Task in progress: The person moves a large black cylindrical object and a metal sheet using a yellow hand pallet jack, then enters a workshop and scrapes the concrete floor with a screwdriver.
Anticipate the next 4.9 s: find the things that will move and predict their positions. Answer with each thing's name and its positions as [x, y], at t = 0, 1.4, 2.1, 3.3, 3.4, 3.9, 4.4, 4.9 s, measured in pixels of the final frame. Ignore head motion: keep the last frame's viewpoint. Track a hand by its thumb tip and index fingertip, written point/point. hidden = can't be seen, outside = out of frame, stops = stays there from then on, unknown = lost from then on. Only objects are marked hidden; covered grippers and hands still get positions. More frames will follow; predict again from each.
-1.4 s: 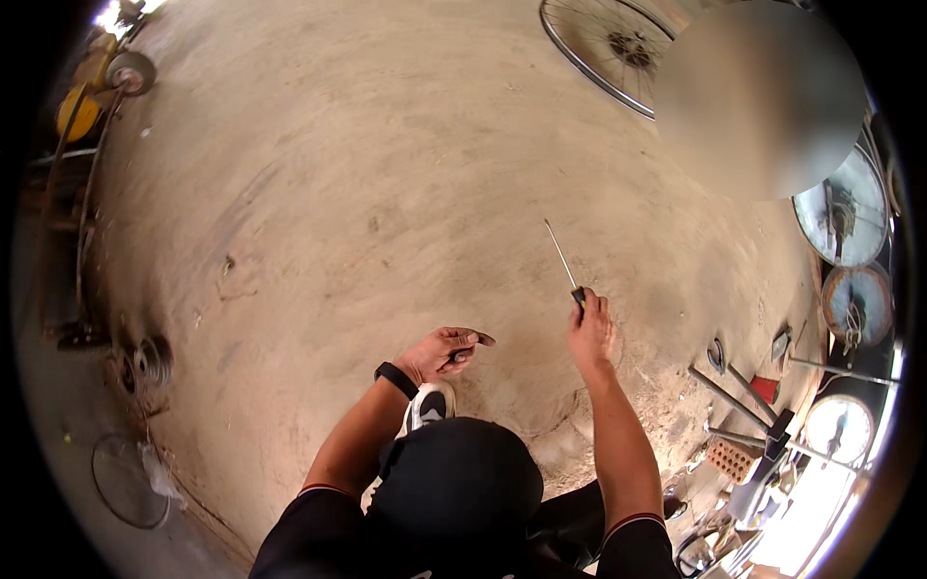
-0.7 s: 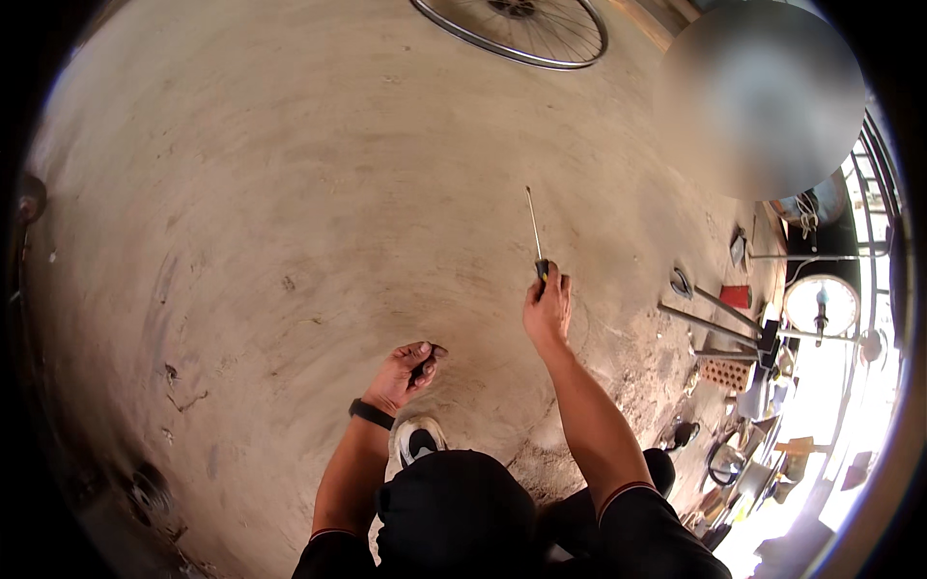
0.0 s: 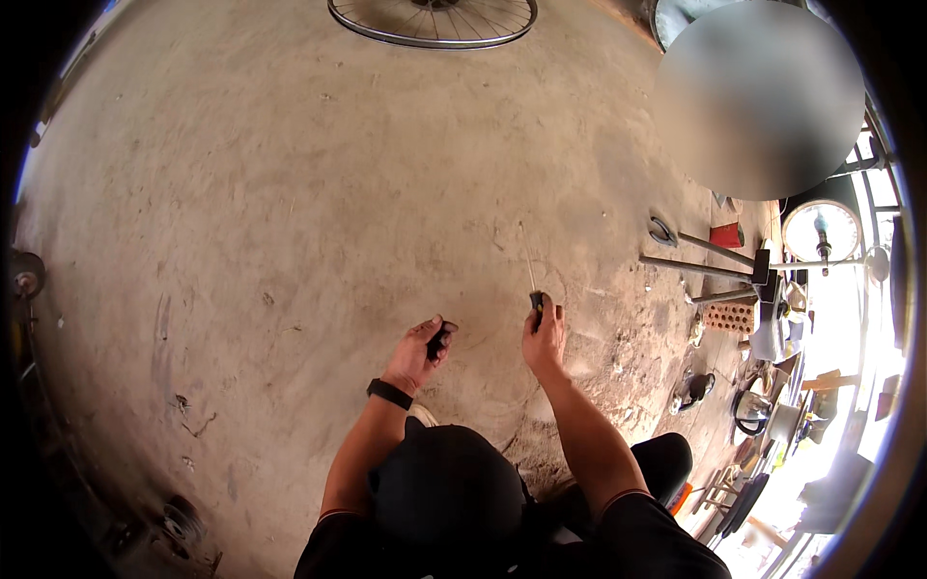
long screwdriver with black handle: [532, 276] [500, 328] [497, 332] [643, 323] [652, 330] [630, 373] stops
handful of small dark metal nails: [436, 343] [409, 309] [434, 311] [392, 331] [402, 324] [534, 326] [558, 370] [553, 384]
left hand: [438, 317]/[452, 330] [418, 299]/[423, 311] [435, 285]/[444, 307] [414, 333]/[417, 342] [421, 324]/[425, 335] [555, 326]/[542, 337] [574, 359]/[568, 372] [568, 373]/[561, 382]
right hand: [534, 313]/[543, 294] [534, 355]/[528, 333] [533, 368]/[531, 344] [654, 354]/[657, 345] [658, 360]/[662, 354] [625, 401]/[635, 391] [612, 407]/[624, 394] [614, 403]/[625, 393]

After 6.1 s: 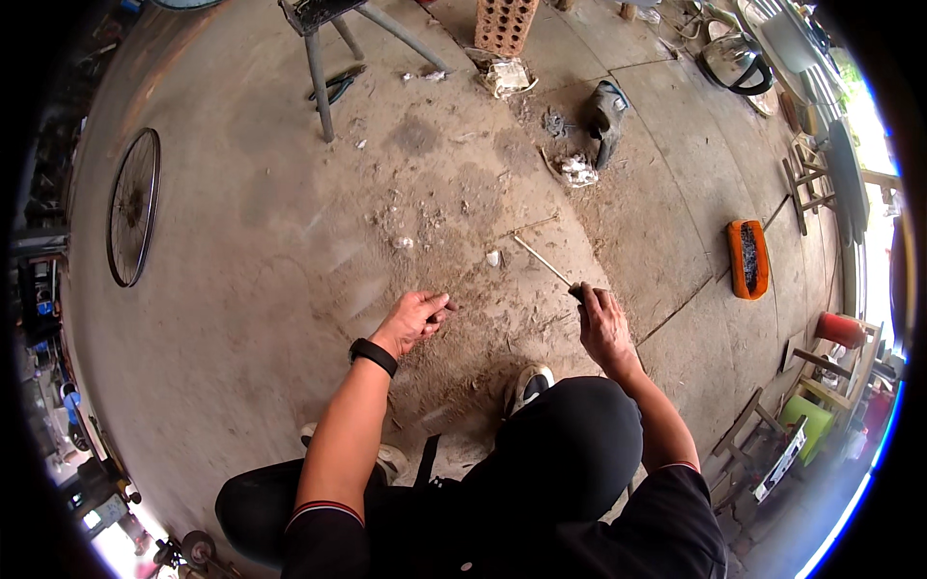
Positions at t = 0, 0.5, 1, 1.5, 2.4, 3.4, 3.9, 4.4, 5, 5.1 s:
long screwdriver with black handle: [556, 274] [545, 295] [568, 311] [545, 348] [580, 307] [567, 359] [572, 290] [572, 301] [556, 331] [563, 310]
handful of small dark metal nails: [433, 317] [439, 323] [451, 322] [478, 325] [473, 326] [470, 315] [463, 321] [462, 315] [483, 332] [471, 329]
left hand: [448, 297]/[454, 311] [452, 301]/[461, 309] [464, 300]/[470, 309] [492, 299]/[495, 322] [485, 308]/[488, 315] [479, 289]/[489, 305] [475, 304]/[489, 304] [473, 295]/[478, 304] [504, 316]/[497, 331] [492, 310]/[483, 328]
right hand: [585, 309]/[583, 286] [575, 329]/[574, 308] [593, 346]/[595, 324] [589, 370]/[583, 349] [612, 336]/[610, 316] [603, 377]/[598, 358] [600, 326]/[602, 304] [600, 333]/[601, 313] [603, 342]/[595, 322] [604, 333]/[598, 313]

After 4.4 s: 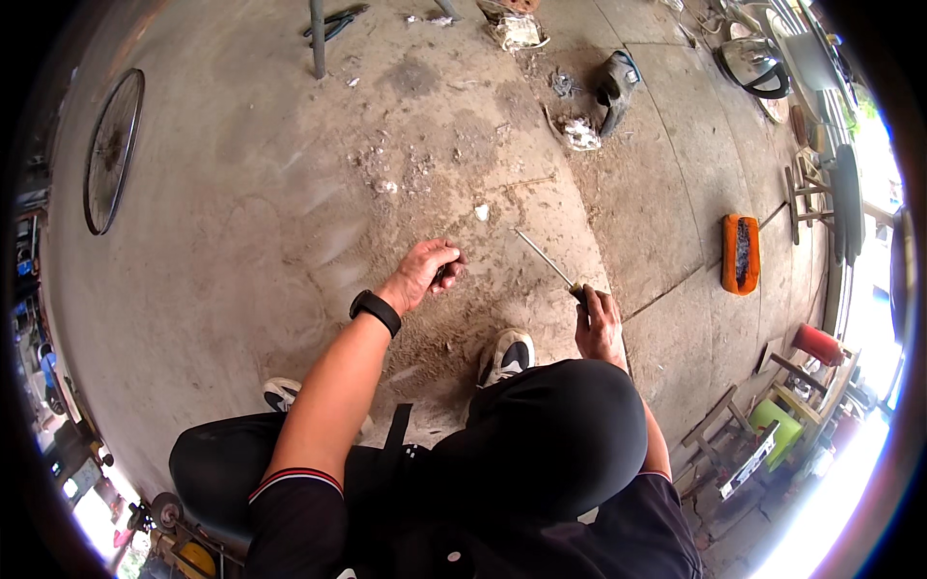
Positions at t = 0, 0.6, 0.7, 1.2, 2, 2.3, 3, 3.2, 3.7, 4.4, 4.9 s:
long screwdriver with black handle: [558, 271] [539, 299] [548, 279] [555, 217] [515, 270] [533, 284] [636, 194] [630, 189] [638, 183] [620, 213] [536, 240]
handful of small dark metal nails: [442, 271] [462, 292] [450, 287] [440, 270] [438, 252] [458, 281] [390, 252] [391, 248] [397, 257] [409, 250] [419, 243]
left hand: [456, 251]/[460, 261] [486, 277]/[477, 292] [474, 269]/[463, 287] [454, 243]/[448, 268] [442, 218]/[454, 241] [483, 261]/[473, 281] [394, 223]/[405, 239] [399, 219]/[413, 230] [406, 225]/[419, 234] [412, 221]/[421, 239] [417, 205]/[438, 233]
right hand: [584, 308]/[587, 287] [586, 317]/[580, 295] [587, 308]/[584, 287] [578, 254]/[580, 234] [561, 295]/[560, 273] [580, 304]/[571, 281] [627, 229]/[637, 221] [623, 223]/[633, 217] [627, 215]/[639, 212] [613, 248]/[625, 239] [566, 270]/[573, 248]

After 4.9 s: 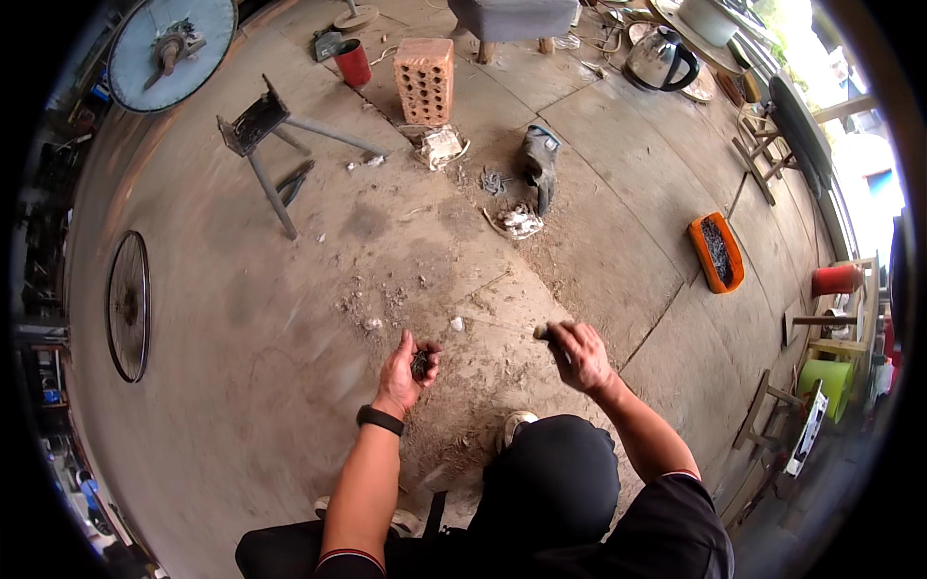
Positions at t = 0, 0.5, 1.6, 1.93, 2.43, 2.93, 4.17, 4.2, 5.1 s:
long screwdriver with black handle: [520, 329] [538, 310] [561, 268] [557, 263] [558, 263] [556, 270] [564, 307] [569, 295] [544, 241]
handful of small dark metal nails: [420, 363] [431, 384] [413, 379] [414, 380] [418, 381] [423, 382] [442, 383] [439, 383] [429, 384]
left hand: [408, 331]/[434, 350] [443, 358]/[442, 373] [406, 344]/[413, 369] [410, 350]/[422, 365] [422, 355]/[436, 357] [427, 356]/[440, 355] [453, 361]/[458, 372] [450, 360]/[456, 371] [437, 357]/[447, 362]
right hand: [556, 343]/[554, 323] [576, 321]/[566, 308] [572, 305]/[576, 294] [566, 297]/[572, 288] [564, 296]/[573, 285] [566, 300]/[574, 291] [581, 324]/[583, 312] [582, 316]/[585, 305] [555, 262]/[565, 259]

